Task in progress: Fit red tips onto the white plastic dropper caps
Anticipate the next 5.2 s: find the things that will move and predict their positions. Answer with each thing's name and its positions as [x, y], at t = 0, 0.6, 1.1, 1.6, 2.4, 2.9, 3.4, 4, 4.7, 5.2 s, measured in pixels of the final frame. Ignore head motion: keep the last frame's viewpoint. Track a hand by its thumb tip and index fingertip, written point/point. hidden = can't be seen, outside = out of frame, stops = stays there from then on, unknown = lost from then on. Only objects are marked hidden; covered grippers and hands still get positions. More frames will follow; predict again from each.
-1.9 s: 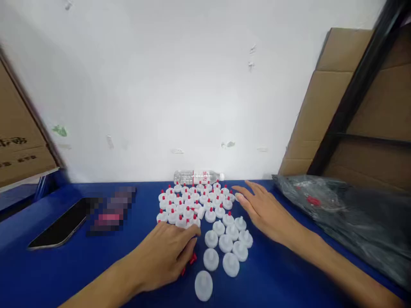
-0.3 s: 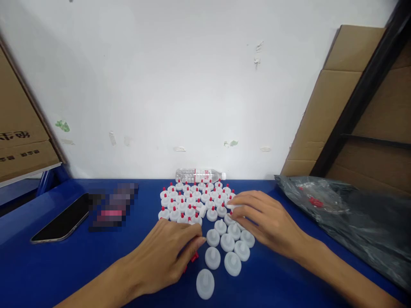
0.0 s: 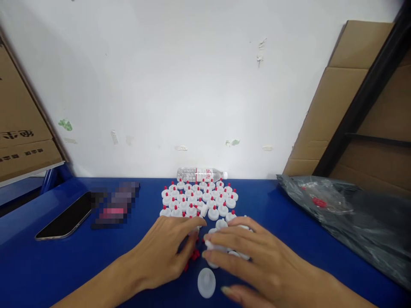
white plastic dropper cap: [206, 282] [185, 286] [190, 290] stops
white plastic dropper cap: [213, 260] [206, 283] [209, 281] stops
white plastic dropper cap: hidden hidden hidden hidden hidden hidden hidden hidden [220, 250] [179, 210]
white dropper cap with red tip: [193, 228] [193, 228] [193, 228] [195, 228] [186, 230] [177, 232] stops
left hand: [195, 235]/[205, 232] [184, 224]/[193, 226] [180, 211]/[174, 218] [191, 228]/[188, 229] [200, 249]/[214, 239] [214, 258]/[205, 272] [218, 248]/[205, 273] [183, 205]/[171, 237] [205, 256]/[200, 258] [173, 207]/[154, 220]
right hand: [225, 292]/[207, 258] [203, 303]/[182, 297] [223, 283]/[214, 282] [224, 280]/[216, 278] [222, 250]/[212, 231] [226, 256]/[211, 245] [233, 247]/[213, 238] [252, 220]/[231, 213] [235, 244]/[212, 230] [226, 251]/[209, 233]

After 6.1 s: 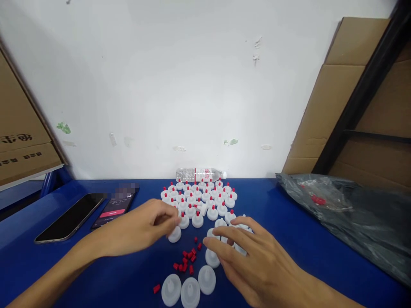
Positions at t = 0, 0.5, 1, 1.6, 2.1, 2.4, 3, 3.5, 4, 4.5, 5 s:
white plastic dropper cap: hidden hidden [211, 250] [217, 280] [229, 256] [231, 260] [228, 269] [220, 261] [209, 255] [167, 265] [170, 262]
small red tip: [157, 289] [157, 289] [157, 289] [157, 289] [157, 289] [157, 289] [177, 248] hidden hidden hidden hidden
left hand: [181, 225]/[165, 241] [180, 228]/[163, 236] [200, 240]/[194, 253] [212, 275]/[197, 292] [195, 245]/[192, 246] [169, 255]/[177, 240] [175, 252]/[172, 252] [187, 253]/[185, 265] [200, 240]/[199, 250] [168, 253]/[172, 262] [168, 214]/[156, 224]
right hand: [226, 256]/[206, 243] [226, 258]/[210, 250] [210, 271]/[212, 234] [213, 285]/[211, 272] [226, 255]/[219, 245] [227, 264]/[218, 252] [226, 272]/[214, 260] [222, 269]/[209, 254] [217, 295]/[210, 245] [223, 280]/[210, 266] [230, 278]/[216, 269]

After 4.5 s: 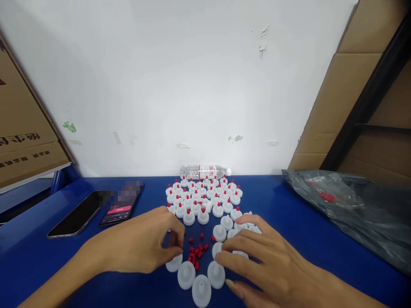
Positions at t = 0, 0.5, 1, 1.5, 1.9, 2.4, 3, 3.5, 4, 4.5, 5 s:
white plastic dropper cap: hidden hidden hidden hidden hidden [215, 219] [168, 220] [175, 235] [174, 238] hidden hidden
white dropper cap with red tip: hidden [170, 223] [206, 224] [200, 225] [216, 207] hidden hidden hidden hidden hidden hidden
white dropper cap with red tip: hidden hidden hidden hidden hidden hidden hidden hidden [235, 198] [237, 189] [217, 234]
left hand: [175, 249]/[179, 257] [173, 211]/[161, 221] [196, 222]/[192, 229] [194, 224]/[188, 235] [186, 210]/[174, 233] [203, 239]/[203, 229] [170, 209]/[155, 224] [175, 226]/[165, 237] [183, 207]/[170, 224] [185, 214]/[176, 228] [205, 237]/[200, 243]
right hand: [232, 277]/[218, 262] [239, 275]/[224, 266] [221, 250]/[214, 218] [198, 233]/[195, 226] [221, 210]/[210, 203] [215, 226]/[209, 201] [230, 204]/[223, 183] [237, 190]/[230, 176] [235, 194]/[237, 196] [238, 186]/[241, 188] [215, 237]/[205, 229]

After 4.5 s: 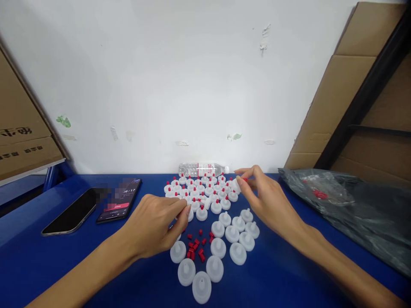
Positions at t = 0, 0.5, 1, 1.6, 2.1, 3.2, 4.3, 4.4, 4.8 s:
white dropper cap with red tip: [236, 186] [217, 229] [218, 221] [237, 199] [235, 209] [218, 223] [241, 191] hidden hidden
left hand: [186, 210]/[176, 224] [205, 233]/[200, 238] [198, 224]/[192, 241] [199, 223]/[202, 226] [197, 227]/[211, 211] [203, 221]/[210, 221] [198, 220]/[202, 224] [193, 209]/[195, 217] [189, 205]/[190, 207]
right hand: [238, 183]/[240, 186] [215, 232]/[206, 224] [214, 223]/[211, 211] [232, 197]/[235, 197] [231, 206]/[234, 208] [211, 232]/[206, 216] [238, 192]/[237, 191] [242, 191]/[242, 192] [242, 195]/[245, 202]

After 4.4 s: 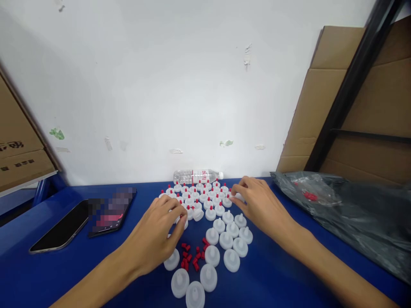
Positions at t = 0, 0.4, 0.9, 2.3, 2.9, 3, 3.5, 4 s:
left hand: [185, 218]/[187, 225] [181, 214]/[184, 216] [181, 216]/[184, 217] [186, 238]/[185, 260] [196, 235]/[202, 232] [192, 229]/[198, 231] [162, 211]/[156, 221] [167, 218]/[159, 231]
right hand: [234, 197]/[234, 198] [235, 200]/[238, 208] [229, 197]/[227, 200] [214, 225]/[203, 224] [204, 238]/[199, 221] [202, 243]/[198, 220] [213, 227]/[200, 213] [214, 225]/[200, 217]

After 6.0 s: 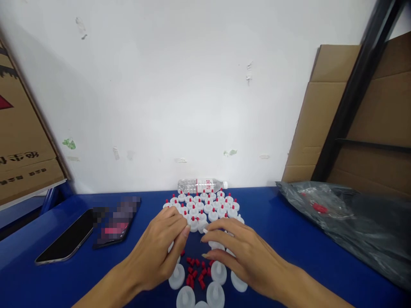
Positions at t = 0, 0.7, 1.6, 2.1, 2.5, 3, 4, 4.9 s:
left hand: [186, 230]/[181, 249] [198, 238]/[200, 240] [191, 238]/[200, 238] [194, 238]/[195, 250] [191, 237]/[196, 248] [201, 255]/[205, 250] [197, 246]/[197, 252] [196, 245]/[196, 253]
right hand: [210, 252]/[202, 244] [213, 241]/[204, 235] [219, 231]/[209, 223] [225, 217]/[225, 230] [222, 219]/[226, 234] [214, 251]/[209, 250] [223, 219]/[216, 215] [225, 216]/[224, 225]

